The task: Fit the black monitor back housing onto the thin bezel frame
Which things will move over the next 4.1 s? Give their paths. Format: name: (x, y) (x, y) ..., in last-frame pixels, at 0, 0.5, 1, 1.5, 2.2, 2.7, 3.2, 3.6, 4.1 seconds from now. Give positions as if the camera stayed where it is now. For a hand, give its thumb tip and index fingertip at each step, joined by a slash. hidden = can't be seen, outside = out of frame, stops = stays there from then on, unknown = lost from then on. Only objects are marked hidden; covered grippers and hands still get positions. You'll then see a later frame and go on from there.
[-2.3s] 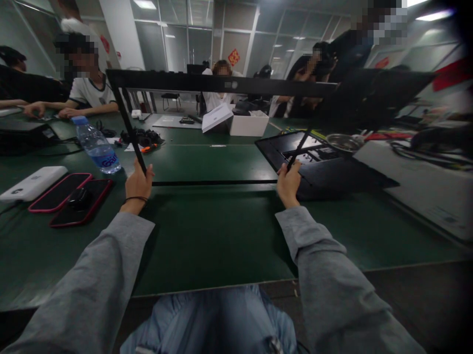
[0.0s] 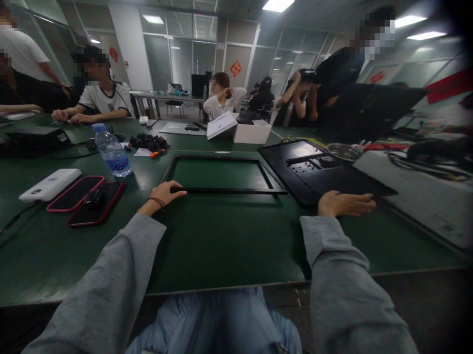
thin black monitor bezel frame: (224, 172) (233, 161) (224, 149) (225, 158) (222, 167) (220, 171) stops
black monitor back housing: (319, 171) (317, 171) (256, 166) (222, 173) stops
left hand: (185, 192)/(181, 189) (185, 185)/(180, 184) (181, 180)/(174, 177) (185, 185)/(180, 181) (184, 199)/(178, 195) (175, 180)/(170, 178) (165, 181)/(159, 180) (168, 181)/(159, 180) (164, 178)/(160, 181)
right hand: (334, 196)/(369, 195) (314, 188)/(334, 179) (289, 182)/(300, 172) (294, 167)/(288, 171) (280, 181)/(281, 170) (278, 185)/(278, 175) stops

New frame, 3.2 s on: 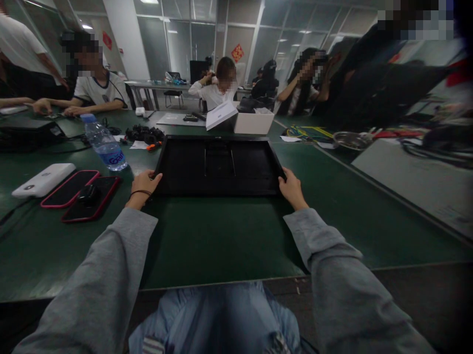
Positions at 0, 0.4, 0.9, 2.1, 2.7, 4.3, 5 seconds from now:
thin black monitor bezel frame: (219, 163) (220, 164) (220, 165) (221, 165) (220, 165) (277, 155) (330, 156)
black monitor back housing: (219, 165) (220, 165) (220, 166) (221, 166) (220, 166) (277, 158) (323, 165)
right hand: (279, 177)/(280, 167) (280, 176)/(282, 167) (280, 174)/(281, 168) (280, 174)/(281, 168) (280, 174)/(281, 168) (310, 177)/(326, 170) (327, 179)/(357, 162)

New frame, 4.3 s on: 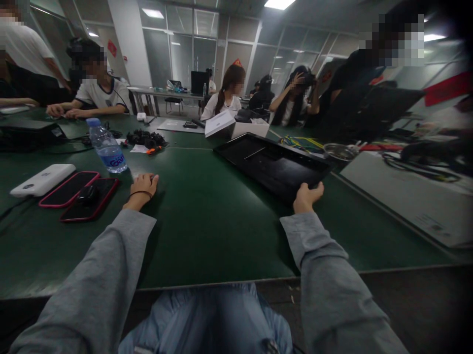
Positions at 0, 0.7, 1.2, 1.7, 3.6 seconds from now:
thin black monitor bezel frame: (271, 163) (319, 165) (319, 139) (257, 137) (221, 145)
black monitor back housing: (271, 165) (313, 174) stops
left hand: (156, 177)/(152, 177) (157, 178)/(154, 178) (158, 179)/(154, 177) (158, 172)/(152, 167) (155, 170)/(153, 166)
right hand: (301, 184)/(316, 178) (316, 187)/(342, 172) (318, 175)/(346, 162) (301, 169)/(324, 155) (277, 175)/(287, 163)

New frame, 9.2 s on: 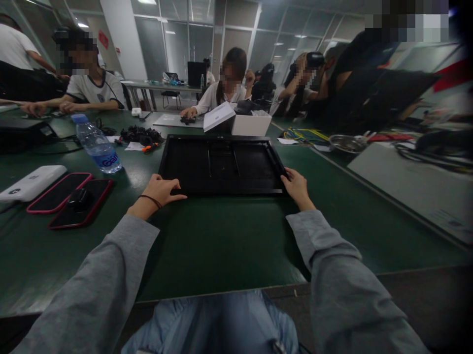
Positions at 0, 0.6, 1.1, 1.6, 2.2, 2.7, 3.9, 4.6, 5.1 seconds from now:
left hand: (187, 196)/(178, 192) (162, 177)/(160, 178) (165, 179)/(161, 181) (157, 178)/(152, 181) (159, 178)/(153, 178) (158, 179)/(150, 180) (159, 179)/(152, 176) (159, 175)/(151, 166) (184, 184)/(182, 167)
right hand: (281, 177)/(282, 168) (282, 175)/(284, 166) (281, 177)/(282, 168) (276, 176)/(276, 168) (275, 175)/(277, 168) (275, 175)/(276, 168) (277, 175)/(277, 167) (278, 175)/(277, 168) (259, 172)/(265, 157)

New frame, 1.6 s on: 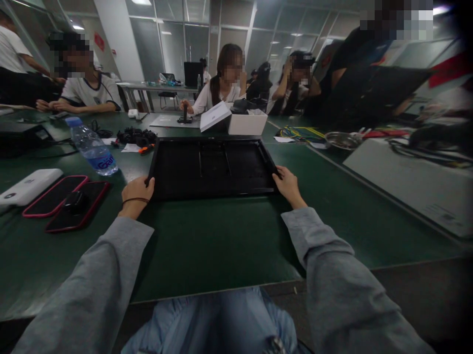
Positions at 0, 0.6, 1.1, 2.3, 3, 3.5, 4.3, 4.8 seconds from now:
left hand: (153, 180)/(149, 183) (156, 179)/(150, 179) (155, 180)/(147, 181) (156, 180)/(149, 177) (156, 176)/(148, 167) (180, 184)/(178, 168) (181, 186)/(180, 173) (181, 185)/(173, 164)
right hand: (272, 174)/(273, 167) (271, 173)/(273, 166) (271, 173)/(272, 166) (274, 174)/(273, 166) (274, 174)/(273, 166) (255, 171)/(260, 156) (250, 174)/(247, 168) (251, 175)/(259, 156)

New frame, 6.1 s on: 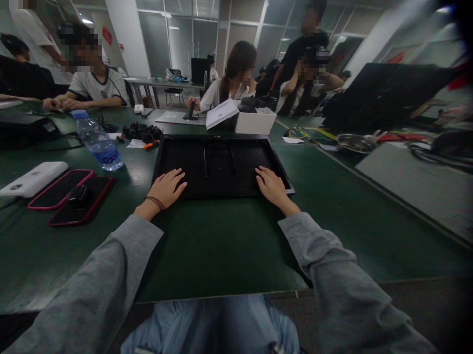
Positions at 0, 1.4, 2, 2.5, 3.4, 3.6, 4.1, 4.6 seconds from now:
left hand: (185, 184)/(186, 174) (191, 184)/(195, 174) (199, 185)/(201, 178) (200, 185)/(201, 178) (169, 174)/(159, 159) (166, 175)/(156, 161) (150, 173)/(148, 165) (152, 171)/(142, 165)
right hand: (258, 177)/(254, 170) (270, 178)/(262, 163) (265, 181)/(255, 177) (264, 181)/(255, 178) (281, 173)/(283, 163) (277, 176)/(280, 165) (272, 178)/(276, 170) (275, 175)/(275, 165)

